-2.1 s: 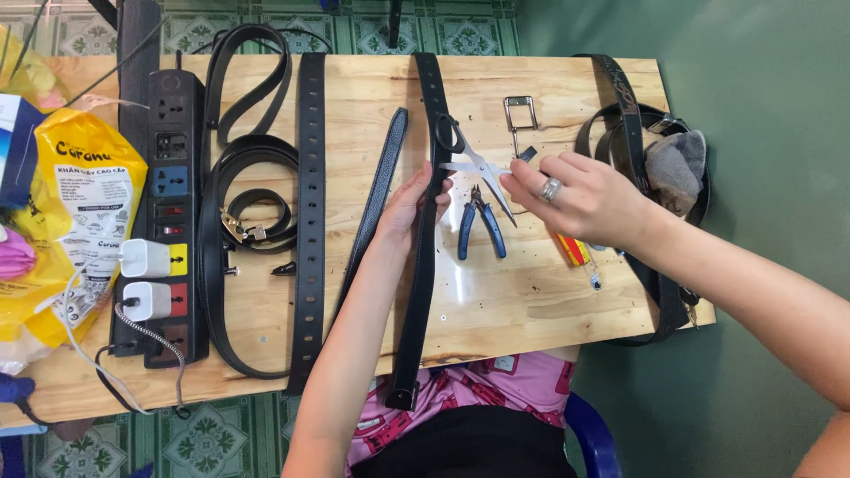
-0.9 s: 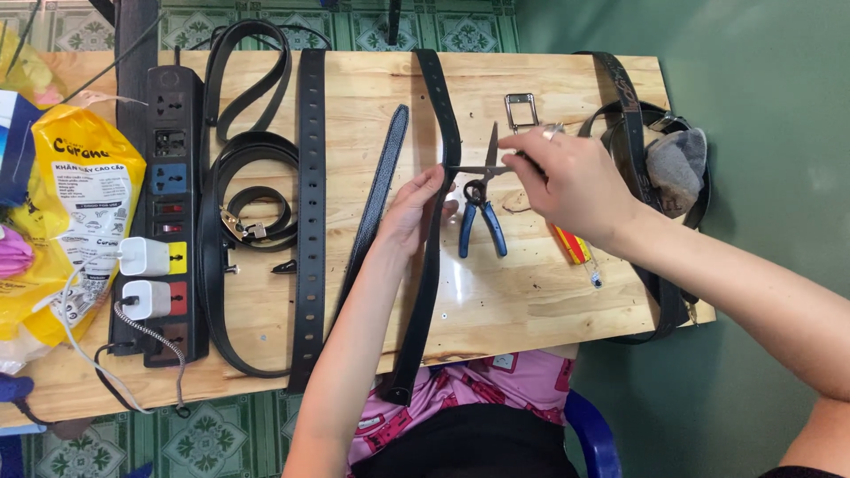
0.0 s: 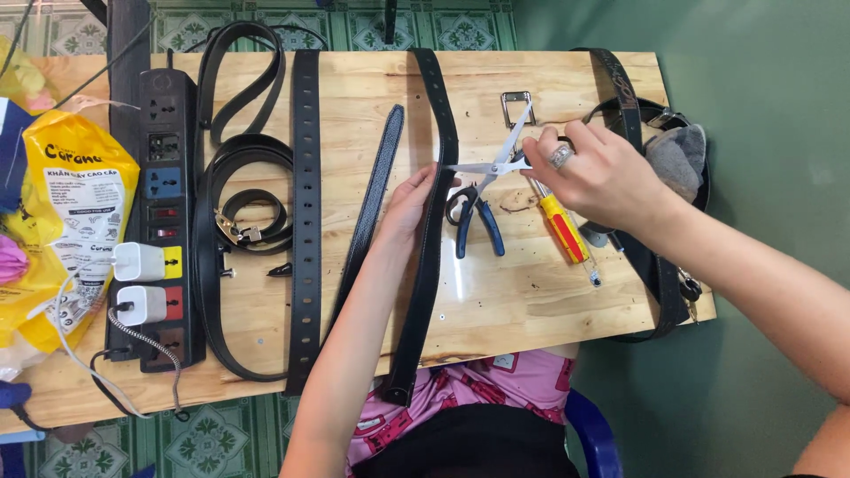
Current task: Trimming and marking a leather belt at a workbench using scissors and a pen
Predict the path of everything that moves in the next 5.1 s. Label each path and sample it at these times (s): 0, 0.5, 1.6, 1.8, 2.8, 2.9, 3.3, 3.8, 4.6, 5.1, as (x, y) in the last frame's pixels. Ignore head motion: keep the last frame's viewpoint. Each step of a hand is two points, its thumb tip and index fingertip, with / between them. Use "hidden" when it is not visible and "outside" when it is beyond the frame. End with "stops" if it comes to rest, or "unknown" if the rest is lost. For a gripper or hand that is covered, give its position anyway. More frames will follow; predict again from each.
right hand: (532, 162)/(534, 147) (534, 176)/(544, 164) (529, 149)/(540, 173) (528, 153)/(529, 117) (530, 196)/(516, 175) (526, 198)/(520, 181) (522, 160)/(507, 133) (534, 166)/(531, 132) (534, 202)/(521, 159) (555, 135)/(536, 106)

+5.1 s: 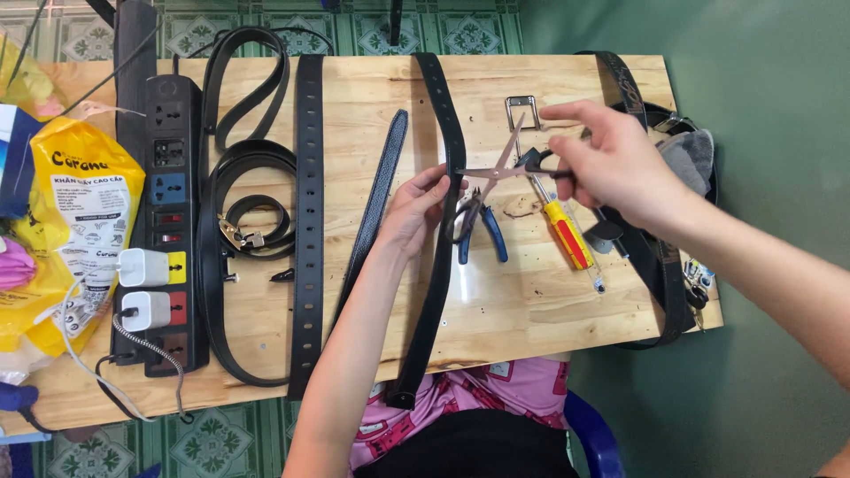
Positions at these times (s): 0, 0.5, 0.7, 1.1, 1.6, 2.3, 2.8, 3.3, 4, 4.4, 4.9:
black-handled scissors: (497, 173) (498, 172) (505, 169) (501, 176) (512, 183) (512, 185) (549, 206) (599, 180) (612, 169) (588, 140) (516, 154)
black leather belt with end loop: (446, 234) (445, 236) (449, 235) (450, 235) (454, 236) (452, 233) (428, 231) (445, 231) (452, 230) (444, 230) (445, 226)
left hand: (448, 180)/(451, 168) (447, 186)/(448, 162) (449, 182)/(451, 166) (450, 182)/(451, 168) (462, 187)/(459, 168) (460, 185)/(457, 162) (428, 164)/(431, 154) (443, 176)/(448, 170) (450, 178)/(454, 173) (437, 174)/(445, 173) (445, 178)/(448, 162)
right hand: (556, 144)/(536, 115) (541, 179)/(550, 157) (550, 173)/(536, 153) (532, 206)/(532, 182) (552, 175)/(541, 147) (553, 203)/(532, 207) (585, 242)/(569, 226) (622, 206)/(620, 199) (622, 198)/(622, 189) (587, 157)/(583, 137) (501, 188)/(514, 175)

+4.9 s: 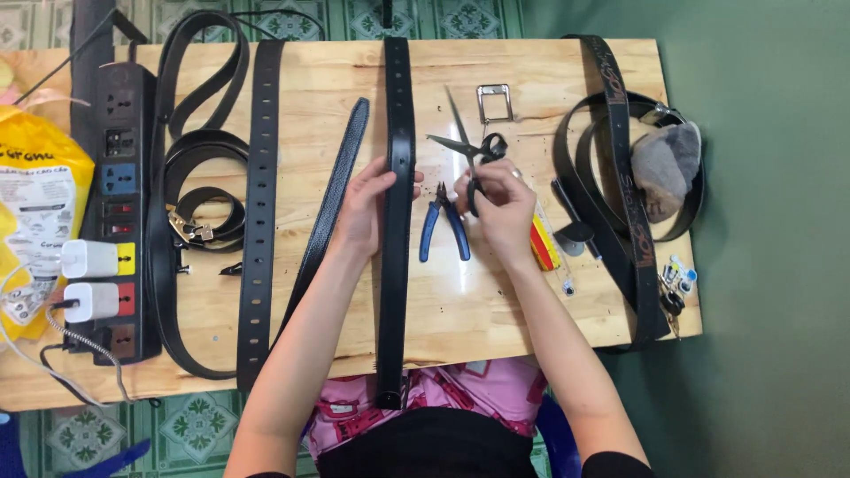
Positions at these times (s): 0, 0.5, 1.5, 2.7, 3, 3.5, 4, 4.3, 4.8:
black-handled scissors: (469, 150) (476, 180) (454, 169) (453, 171) (439, 173) stops
black leather belt with end loop: (396, 223) (393, 221) (386, 219) (391, 218) (380, 217) stops
left hand: (395, 173)/(400, 157) (399, 185)/(399, 160) (388, 160)/(386, 150) (398, 168)/(398, 141) (383, 166)/(381, 142) (380, 164)/(375, 139) stops
right hand: (454, 185)/(467, 172) (476, 171)/(506, 165) (486, 195)/(485, 193) (457, 195)/(471, 186) (459, 197)/(476, 181) (456, 194)/(469, 188) stops

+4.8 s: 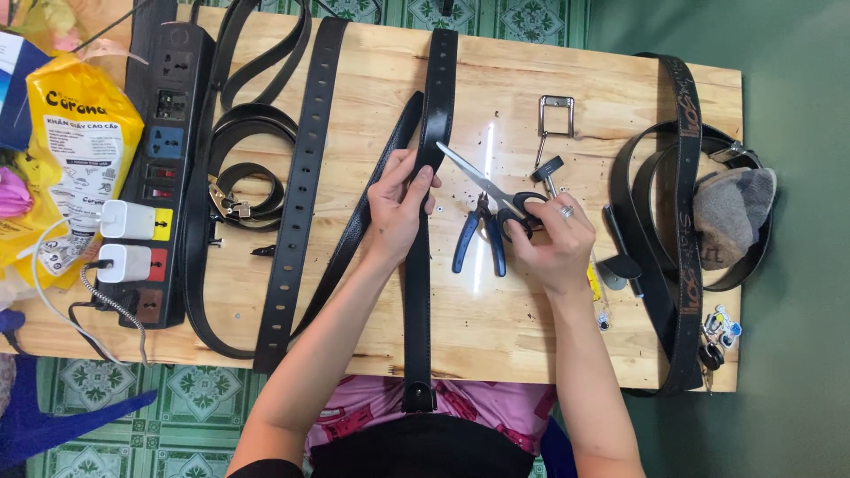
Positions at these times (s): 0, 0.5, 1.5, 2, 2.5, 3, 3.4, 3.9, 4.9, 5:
black-handled scissors: (489, 186) (484, 190) (491, 189) (488, 195) (489, 195) (487, 192) (485, 195) (495, 193) (483, 203) (474, 201)
black leather belt with end loop: (421, 223) (421, 224) (419, 224) (417, 227) (418, 226) (418, 227) (414, 226) (413, 225) (404, 236) (400, 235)
right hand: (510, 213)/(526, 208) (506, 221)/(524, 210) (506, 221)/(524, 211) (505, 223)/(521, 217) (506, 222)/(520, 217) (506, 222)/(521, 214) (502, 223)/(517, 213) (518, 211)/(526, 201) (510, 229)/(519, 225) (497, 237)/(513, 232)

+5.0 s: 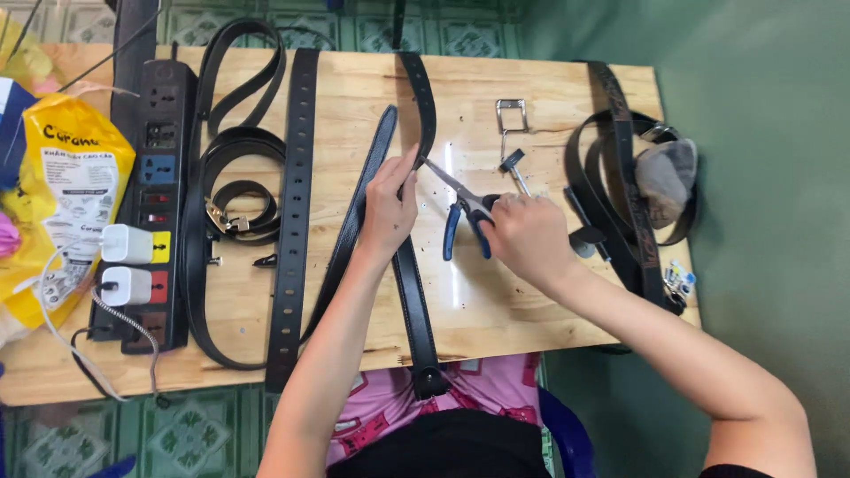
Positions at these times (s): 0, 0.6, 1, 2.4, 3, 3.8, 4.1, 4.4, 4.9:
black-handled scissors: (466, 194) (472, 198) (475, 200) (468, 203) (497, 251) (496, 175) (485, 183) (495, 179) (475, 187)
left hand: (410, 171)/(419, 146) (410, 177)/(423, 152) (411, 176)/(424, 150) (419, 175)/(429, 148) (424, 175)/(426, 150) (411, 167)/(406, 154) (429, 172)/(432, 165) (427, 170)/(435, 154) (409, 174)/(422, 158)
right hand: (489, 225)/(503, 218) (500, 224)/(509, 214) (494, 229)/(505, 231) (492, 208)/(481, 240) (499, 271)/(484, 287) (493, 199)/(500, 196) (488, 205)/(496, 200) (504, 198)/(513, 192) (489, 208)/(507, 198)

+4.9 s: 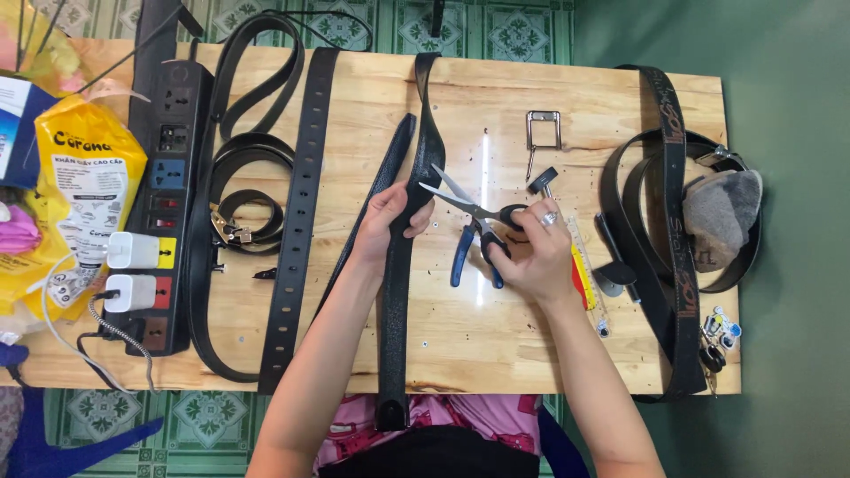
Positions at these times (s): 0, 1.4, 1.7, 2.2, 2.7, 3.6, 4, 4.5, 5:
black-handled scissors: (477, 211) (478, 210) (498, 210) (486, 194) (466, 229) (465, 226) (489, 209) (494, 200) (505, 215)
black leather belt with end loop: (401, 243) (397, 241) (398, 240) (410, 240) (397, 239) (395, 240) (402, 244) (424, 243) (424, 241)
left hand: (406, 194)/(421, 177) (407, 190)/(414, 168) (409, 184)/(424, 165) (425, 183)/(419, 138) (401, 177)/(402, 142) (420, 192)/(402, 151) (440, 209)/(410, 147) (466, 240)/(431, 158) (458, 220)/(433, 161)
right hand: (490, 235)/(511, 226) (499, 231)/(513, 231) (499, 233)/(518, 231) (489, 232)/(530, 185) (473, 264)/(493, 209) (474, 259)/(492, 210) (480, 253)/(519, 196) (477, 247)/(538, 193) (524, 218)/(555, 189)

